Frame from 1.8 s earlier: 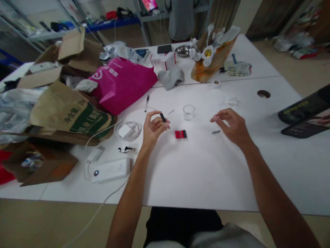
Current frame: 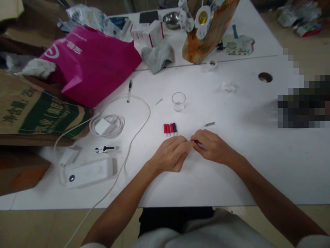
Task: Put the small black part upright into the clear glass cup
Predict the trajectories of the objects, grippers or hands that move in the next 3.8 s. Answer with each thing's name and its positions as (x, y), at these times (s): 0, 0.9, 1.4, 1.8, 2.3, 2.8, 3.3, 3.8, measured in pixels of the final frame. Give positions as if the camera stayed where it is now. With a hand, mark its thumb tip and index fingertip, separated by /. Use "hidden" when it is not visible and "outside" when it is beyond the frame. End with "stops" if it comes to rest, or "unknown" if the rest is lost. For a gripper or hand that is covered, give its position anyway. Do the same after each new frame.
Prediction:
small black cylindrical part: hidden (186, 144) (184, 141) (185, 138) stops
small red and silver pin piece: (199, 144) (200, 134) (197, 133) (193, 137) stops
left hand: (187, 150)/(194, 147) (190, 147)/(194, 137) (191, 144)/(189, 135) (188, 141)/(189, 136) (187, 140)/(189, 135) (187, 141)/(189, 137) (187, 140)/(187, 136) (187, 140)/(186, 138)
right hand: (192, 143)/(191, 144) (197, 135)/(197, 135) (195, 137)/(194, 134) (191, 139)/(188, 137) (192, 139)/(191, 137) stops

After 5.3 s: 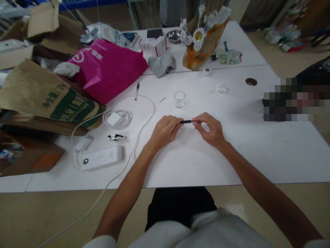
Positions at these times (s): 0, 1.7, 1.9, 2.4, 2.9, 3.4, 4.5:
small black cylindrical part: (187, 122) (156, 103) (158, 103) (159, 103) (161, 103) (162, 105) (173, 110)
left hand: (183, 125)/(183, 122) (157, 110)/(156, 105) (158, 110)/(157, 105) (160, 110)/(159, 106) (160, 110)/(160, 107) (161, 111)/(160, 107) (173, 119)/(174, 113)

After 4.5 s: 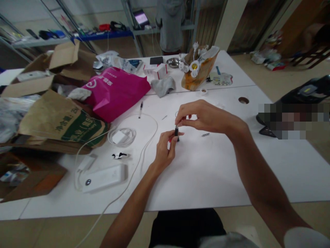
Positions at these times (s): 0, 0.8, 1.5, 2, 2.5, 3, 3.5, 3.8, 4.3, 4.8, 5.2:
small black cylindrical part: (176, 131) (176, 127) (181, 108) (181, 113) (180, 117) stops
left hand: (176, 138)/(177, 132) (173, 135)/(175, 131) (164, 129)/(166, 128) (165, 129)/(166, 128) stops
right hand: (181, 123)/(179, 128) (178, 122)/(178, 125) (180, 103)/(180, 105) (181, 108)/(180, 109) (181, 112)/(179, 113) stops

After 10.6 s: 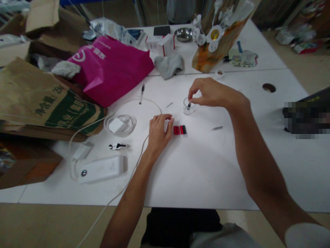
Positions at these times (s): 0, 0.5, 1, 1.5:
right hand: (191, 101)/(190, 101) (191, 101)/(190, 101) (193, 92)/(193, 94) (215, 74)/(213, 80)

